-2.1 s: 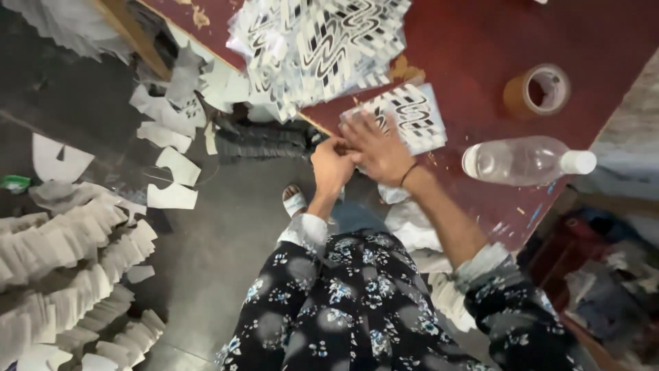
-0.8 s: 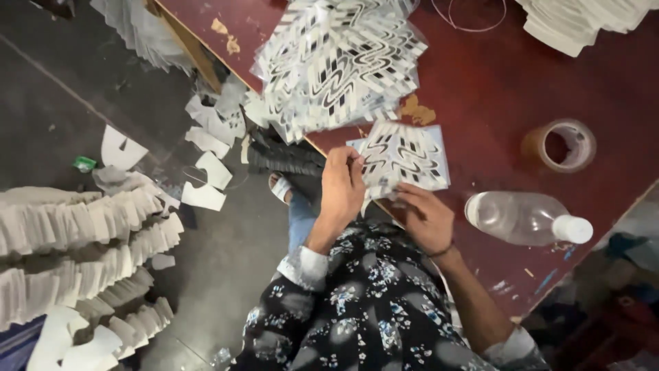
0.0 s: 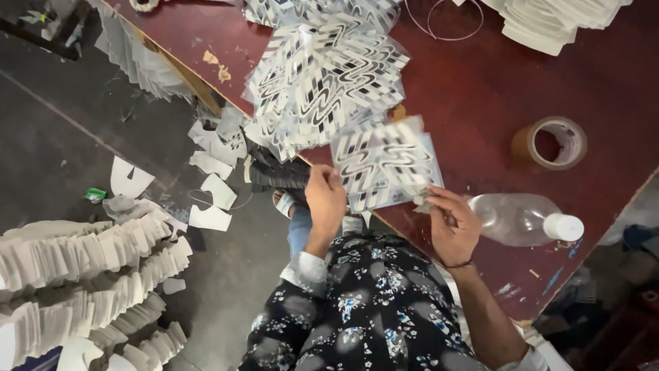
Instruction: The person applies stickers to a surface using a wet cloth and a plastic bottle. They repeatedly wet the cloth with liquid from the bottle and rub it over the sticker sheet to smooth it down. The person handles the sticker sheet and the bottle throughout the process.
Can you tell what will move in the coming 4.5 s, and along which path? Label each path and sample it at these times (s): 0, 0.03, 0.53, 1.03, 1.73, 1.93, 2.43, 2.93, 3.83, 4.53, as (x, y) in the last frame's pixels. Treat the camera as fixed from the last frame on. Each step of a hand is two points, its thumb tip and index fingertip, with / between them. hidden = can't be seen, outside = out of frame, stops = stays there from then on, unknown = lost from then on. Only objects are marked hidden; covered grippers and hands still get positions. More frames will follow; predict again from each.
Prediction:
small grey cloth: (423, 200) (424, 202) (421, 204) (426, 174) (419, 150) (417, 144) (413, 128) (412, 164) (398, 174) (413, 176)
black and white sticker sheet: (379, 157) (380, 164) (349, 89) (333, 80) (333, 80) (333, 80) (333, 80) (333, 80) hidden hidden
black and white sticker sheet: hidden hidden (384, 169) (384, 169) (387, 174) (387, 173) (383, 177) (385, 177) (327, 84) (327, 84)
left hand: (332, 172)/(329, 172) (336, 176)/(332, 176) (292, 135)/(280, 124) (347, 190)/(344, 186) (349, 192)/(345, 193) (349, 192)/(344, 193) (349, 196)/(348, 199) (348, 188)/(345, 196) (341, 184)/(337, 182) (352, 200)/(343, 202)
right hand: (435, 205)/(431, 199) (434, 205)/(432, 199) (432, 211)/(428, 203) (434, 184)/(433, 175) (368, 239)/(368, 200) (373, 216)/(399, 178) (382, 168)/(391, 141) (392, 211)/(393, 173) (410, 188)/(418, 163) (370, 190)/(385, 153)

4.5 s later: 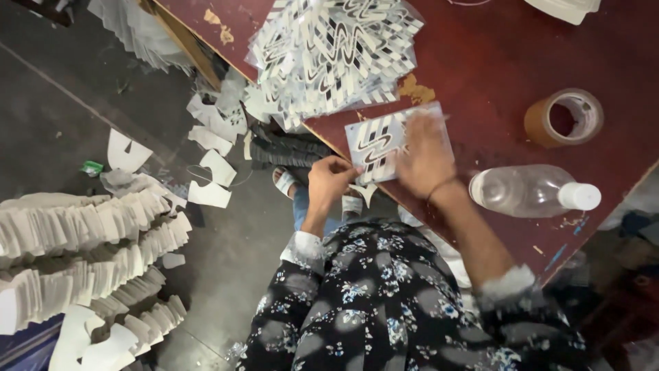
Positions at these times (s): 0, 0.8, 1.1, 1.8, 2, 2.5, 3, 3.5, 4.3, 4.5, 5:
small grey cloth: (425, 143) (443, 145) (442, 146) (426, 152) hidden hidden hidden hidden hidden hidden hidden
black and white sticker sheet: (397, 143) (395, 142) (395, 142) (353, 39) (353, 39) (353, 39) (353, 39) (353, 39) hidden hidden hidden
black and white sticker sheet: hidden hidden hidden (399, 148) (401, 147) (397, 150) (395, 150) (394, 149) (370, 41) stops
left hand: (359, 169)/(349, 171) (357, 162)/(345, 155) (359, 146)/(350, 133) (318, 97)/(300, 85) (352, 162)/(346, 159) (354, 169)/(348, 166) (352, 168)/(346, 167) (353, 164)/(341, 164) (362, 173)/(350, 168) stops
right hand: (379, 158)/(396, 120) (398, 187)/(418, 146) (395, 186)/(414, 147) (434, 163)/(434, 152) (401, 177)/(401, 162) (369, 159)/(386, 115) (364, 182)/(392, 135) (356, 214)/(378, 164) (390, 184)/(393, 171) (384, 191)/(403, 145) (347, 180)/(358, 134)

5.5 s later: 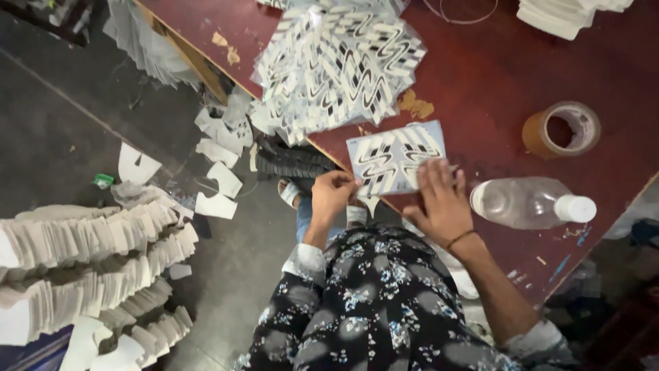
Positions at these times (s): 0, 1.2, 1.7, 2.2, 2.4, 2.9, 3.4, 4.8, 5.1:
small grey cloth: (451, 169) hidden hidden hidden hidden hidden (380, 196) hidden hidden
black and white sticker sheet: (397, 160) (336, 75) (336, 75) (336, 75) (336, 75) (336, 75) (336, 75) hidden hidden
black and white sticker sheet: hidden (398, 171) (398, 171) (392, 157) (395, 155) (394, 156) (391, 159) (337, 73) (337, 73)
left hand: (361, 182)/(355, 182) (363, 108)/(364, 113) (333, 138)/(322, 139) (356, 174)/(351, 173) (357, 177)/(353, 176) (355, 177)/(352, 177) (364, 186)/(356, 186) (362, 186)/(354, 186) (360, 178)/(358, 183)
right hand: (396, 217)/(410, 166) (428, 219)/(424, 203) (432, 180)/(434, 164) (376, 191)/(414, 144) (368, 173)/(388, 130) (353, 229)/(369, 169) (399, 210)/(385, 191) (359, 186)/(384, 135) (373, 189)/(380, 145)

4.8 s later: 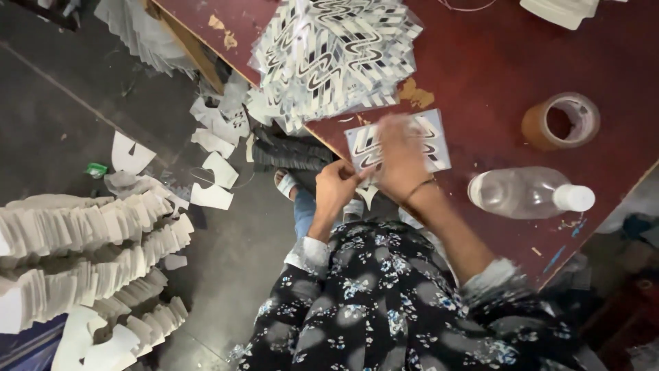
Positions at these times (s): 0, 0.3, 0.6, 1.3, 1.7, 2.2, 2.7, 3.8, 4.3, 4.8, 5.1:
black and white sticker sheet: (397, 145) (402, 147) (397, 137) (350, 52) (378, 64) (378, 64) hidden hidden hidden hidden hidden
black and white sticker sheet: hidden hidden hidden (395, 145) (398, 139) (402, 139) (382, 55) (351, 48) hidden hidden hidden
black and white sticker sheet: hidden hidden hidden hidden hidden hidden (407, 142) (400, 144) (351, 53) stops
left hand: (360, 174)/(352, 174) (359, 166)/(356, 171) (358, 164)/(354, 170) (332, 123)/(315, 114) (359, 169)/(351, 160) (363, 169)/(356, 162) (359, 84)/(360, 82) (360, 170)/(356, 170) (315, 93)/(288, 82) (363, 174)/(354, 176) (364, 177)/(355, 181)
right hand: (358, 174)/(383, 122) (371, 177)/(380, 132) (385, 193)/(398, 159) (422, 154)/(433, 133) (361, 218)/(365, 164) (370, 153)/(398, 113) (370, 163)/(394, 120) (374, 202)/(374, 169) (421, 166)/(416, 153) (373, 178)/(397, 134) (371, 153)/(402, 106)

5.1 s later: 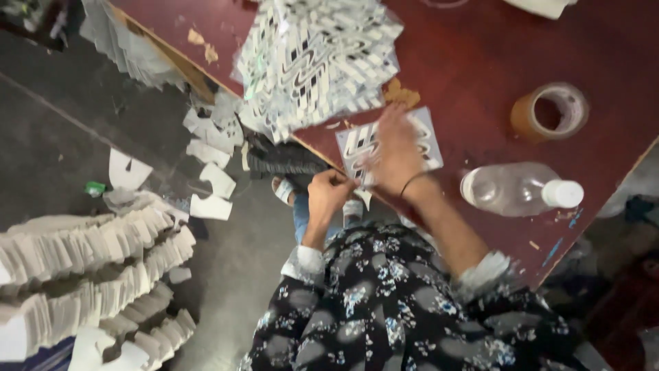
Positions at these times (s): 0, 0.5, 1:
black and white sticker sheet: (389, 146) (389, 143) (378, 64)
left hand: (356, 181)/(348, 185) (356, 177)/(347, 181) (323, 110)/(312, 107)
right hand: (362, 157)/(390, 107) (373, 218)/(370, 175) (418, 174)/(410, 163)

